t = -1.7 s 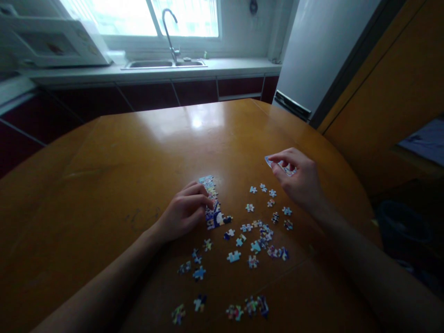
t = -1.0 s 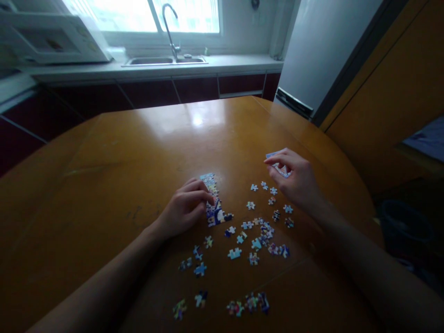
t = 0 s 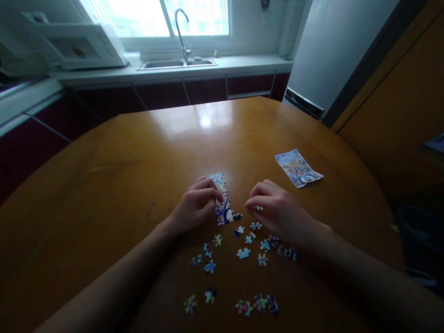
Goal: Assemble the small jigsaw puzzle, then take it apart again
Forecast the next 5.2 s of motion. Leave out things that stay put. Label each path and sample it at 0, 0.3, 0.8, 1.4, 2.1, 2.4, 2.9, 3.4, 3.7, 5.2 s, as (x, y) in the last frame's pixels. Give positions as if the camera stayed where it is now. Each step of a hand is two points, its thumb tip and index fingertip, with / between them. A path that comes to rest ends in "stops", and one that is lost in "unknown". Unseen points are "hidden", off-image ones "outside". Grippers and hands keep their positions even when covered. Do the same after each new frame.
light blue jigsaw piece: (210, 266) (210, 266) (210, 266) (210, 266) (208, 269) (209, 275) (239, 200) (234, 211) stops
left hand: (215, 198)/(223, 205) (215, 198)/(224, 205) (216, 198)/(225, 205) (216, 199)/(224, 206) (215, 200)/(225, 205) (215, 199)/(225, 205) (219, 210)/(231, 217) (226, 220)/(235, 225) (226, 219)/(235, 224) (215, 198)/(223, 205)
right hand: (250, 209)/(247, 214) (242, 231)/(241, 236) (242, 229)/(242, 236) (245, 224)/(241, 231) (212, 268)/(218, 270) (214, 272)/(216, 277) (241, 198)/(236, 197) (236, 209)/(231, 214) (236, 209)/(232, 212) (259, 191)/(248, 200)

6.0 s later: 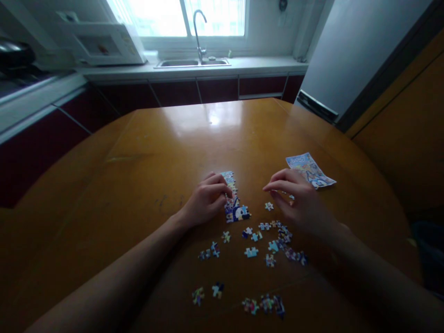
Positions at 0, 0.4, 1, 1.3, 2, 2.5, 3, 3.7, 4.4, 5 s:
blue patterned jigsaw piece: (215, 249) (215, 249) (215, 249) (215, 249) (215, 249) (216, 254) (212, 247) (212, 250) (229, 220) (239, 204)
left hand: (225, 194)/(233, 201) (225, 194)/(233, 200) (225, 194)/(234, 200) (225, 194)/(233, 200) (226, 193)/(234, 200) (226, 193)/(233, 201) (226, 192)/(233, 199) (226, 193)/(233, 199) (224, 191)/(232, 197) (233, 213)/(244, 218)
right hand: (273, 192)/(264, 194) (265, 203)/(255, 202) (272, 192)/(264, 190) (281, 181)/(274, 179) (216, 260)/(218, 248) (220, 255)/(219, 252) (222, 258)/(219, 255) (221, 254)/(216, 248) (237, 218)/(231, 223) (244, 202)/(239, 206)

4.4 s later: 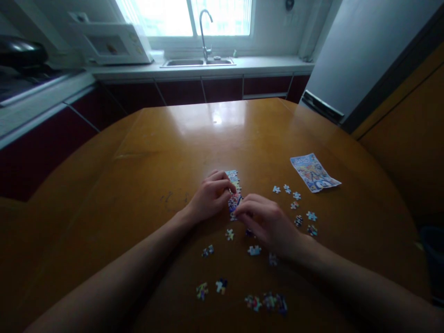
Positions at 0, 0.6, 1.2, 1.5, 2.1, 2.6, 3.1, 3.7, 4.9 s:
blue patterned jigsaw piece: (234, 217) (243, 202) stops
left hand: (229, 189)/(236, 196) (237, 211)/(248, 216) (237, 211)/(248, 216) (237, 211)/(247, 216) (237, 211)/(246, 216) (237, 203)/(245, 208) (238, 204)/(248, 208) (237, 203)/(248, 205) (236, 196)/(248, 193)
right hand: (241, 216)/(236, 221) (248, 201)/(243, 204) (249, 204)/(245, 210) (255, 207)/(245, 208) (256, 209)/(243, 208) (262, 201)/(245, 201) (258, 206)/(247, 208) (277, 190)/(263, 192) (326, 158)/(313, 158)

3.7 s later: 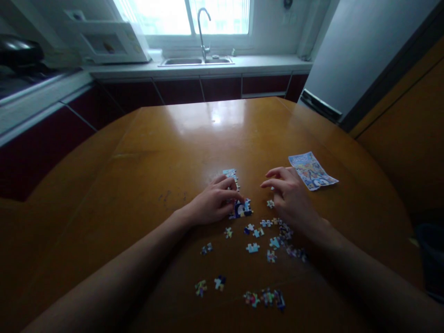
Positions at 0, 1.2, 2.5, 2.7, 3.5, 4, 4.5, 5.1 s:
left hand: (235, 201)/(246, 203) (234, 195)/(246, 192) (234, 193)/(245, 192) (235, 193)/(245, 192) (231, 191)/(242, 191) stops
right hand: (275, 188)/(261, 190) (324, 156)/(311, 156) (311, 162)/(299, 163) (307, 164)/(296, 165) (296, 171)/(287, 173) stops

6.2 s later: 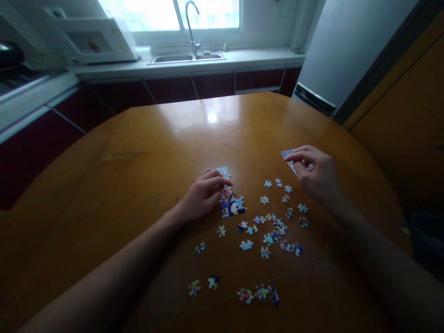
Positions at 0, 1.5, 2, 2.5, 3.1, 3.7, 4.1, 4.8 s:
right hand: (295, 160)/(284, 163) (289, 165)/(280, 168) (290, 165)/(280, 168) (291, 165)/(281, 167) (292, 164)/(282, 165) (289, 164)/(280, 167) (267, 200)/(255, 201) (267, 282)/(265, 287)

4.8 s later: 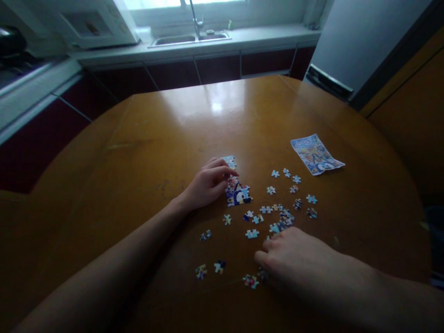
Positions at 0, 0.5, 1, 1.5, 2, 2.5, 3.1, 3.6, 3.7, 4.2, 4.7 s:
multicolored jigsaw piece: (263, 274) (261, 274) (257, 191) (246, 180) (240, 183) stops
left hand: (228, 178)/(238, 178) (229, 178)/(238, 178) (230, 188)/(241, 193) (231, 191)/(241, 197) (230, 192)/(241, 197) (232, 191)/(241, 195) (231, 186)/(245, 188) (231, 186)/(245, 186) (231, 185)/(244, 186) (227, 180)/(240, 178) (224, 176)/(236, 171)
right hand: (272, 269)/(270, 274) (269, 268)/(270, 277) (259, 190)/(257, 190) (249, 177)/(245, 179) (243, 180)/(239, 184) (244, 177)/(241, 179) (254, 186)/(245, 186) (256, 188)/(243, 186) (255, 188)/(243, 186) (268, 167)/(258, 166) (296, 158)/(292, 156)

